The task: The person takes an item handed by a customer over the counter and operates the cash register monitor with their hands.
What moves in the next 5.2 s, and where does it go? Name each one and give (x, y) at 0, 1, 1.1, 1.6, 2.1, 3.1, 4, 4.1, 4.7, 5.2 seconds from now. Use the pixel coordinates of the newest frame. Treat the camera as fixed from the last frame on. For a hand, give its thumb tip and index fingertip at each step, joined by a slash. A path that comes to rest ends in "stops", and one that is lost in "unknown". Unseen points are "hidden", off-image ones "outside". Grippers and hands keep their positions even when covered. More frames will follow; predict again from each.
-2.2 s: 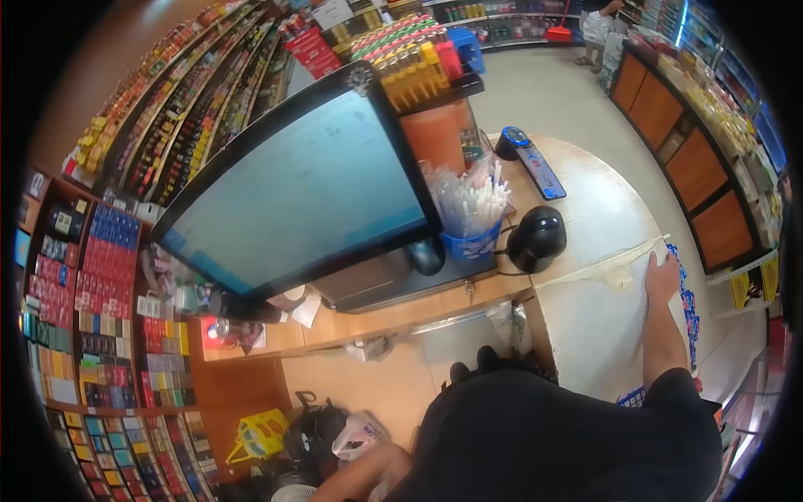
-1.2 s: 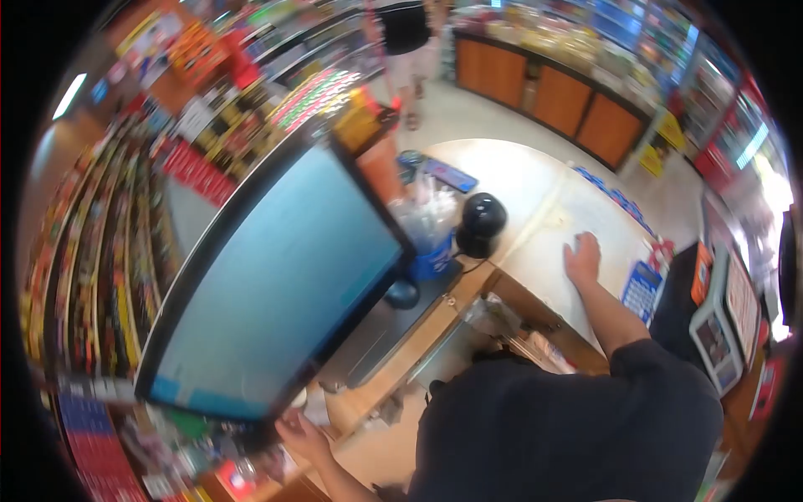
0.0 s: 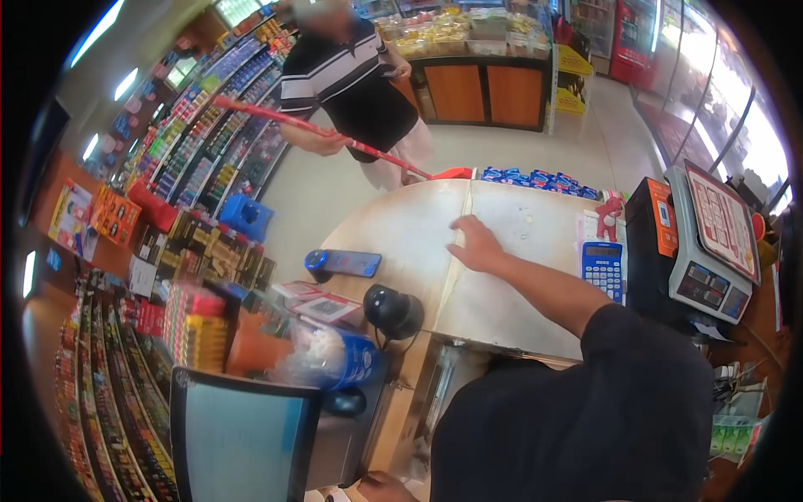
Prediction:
red long-handled broom: (345, 141) (411, 131) (417, 126) (416, 119) (434, 120) (449, 161) stops
left hand: (369, 473)/(370, 480) (403, 472)/(372, 481) (405, 472)/(372, 480) (406, 474)/(376, 480) (317, 455)/(289, 452) (367, 452)/(350, 450) (407, 469)/(387, 469) (407, 470)/(387, 470) (408, 471)/(386, 470) (404, 476)/(383, 476)
right hand: (451, 248)/(455, 228) (434, 153)/(439, 155) (436, 156)/(441, 159) (435, 155)/(436, 153) (440, 167)/(444, 150) (444, 288)/(440, 269) (324, 463)/(305, 454) (324, 467)/(304, 457) (319, 455)/(301, 443) (320, 458)/(299, 446)

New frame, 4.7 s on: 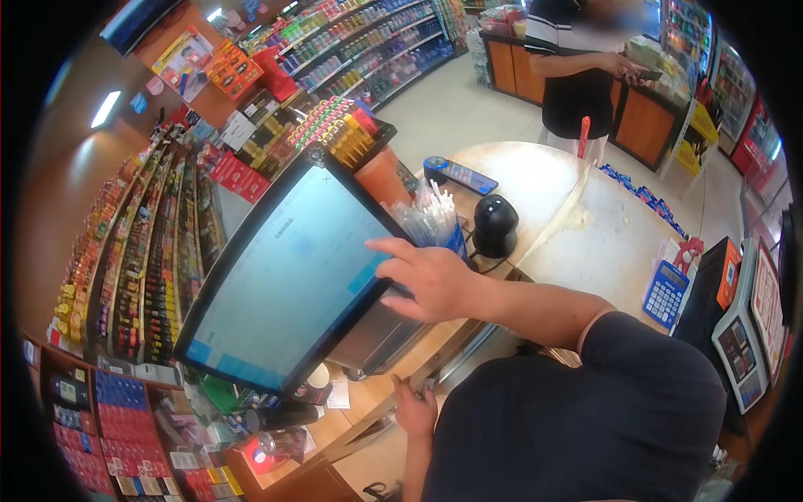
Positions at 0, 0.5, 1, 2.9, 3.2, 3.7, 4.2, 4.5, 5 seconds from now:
left hand: (427, 388)/(406, 378) (420, 391)/(401, 383) (351, 404)/(335, 401) (366, 428)/(354, 427) (337, 414)/(340, 428) (340, 417)/(340, 425) stops
right hand: (392, 301)/(387, 276) (394, 303)/(386, 275) (517, 275)/(517, 264) (584, 286)/(593, 283) stops

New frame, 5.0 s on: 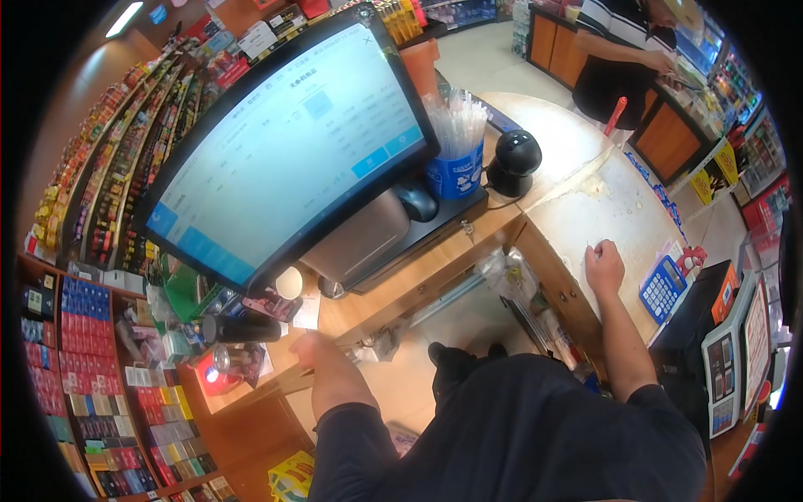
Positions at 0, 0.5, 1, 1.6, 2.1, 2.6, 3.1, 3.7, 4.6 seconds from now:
left hand: (302, 347)/(302, 355) (296, 342)/(303, 353) (300, 350)/(307, 359) (303, 348)/(300, 357) (302, 346)/(301, 354) (301, 345)/(299, 355) (296, 344)/(294, 356) (285, 347)/(299, 349) (309, 343)/(301, 351)
right hand: (590, 249)/(599, 252) (590, 249)/(599, 253) (564, 319)/(540, 293) outside outside outside (690, 482)/outside (516, 194)/(542, 179) (498, 159)/(538, 139)

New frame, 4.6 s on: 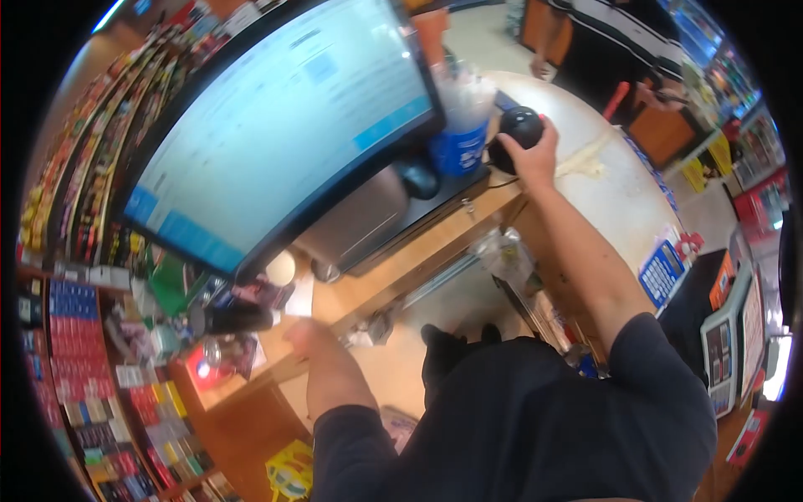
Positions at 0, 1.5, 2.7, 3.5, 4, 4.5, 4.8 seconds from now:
left hand: (302, 330)/(294, 338) (287, 340)/(306, 344) (301, 327)/(295, 337) (299, 329)/(295, 338) (295, 337)/(297, 344) stops
right hand: (502, 135)/(543, 117) (499, 168)/(526, 148) (677, 449)/(521, 487) (678, 462)/(540, 499) (577, 200)/(573, 193) (590, 220)/(597, 230) (590, 221)/(597, 229)

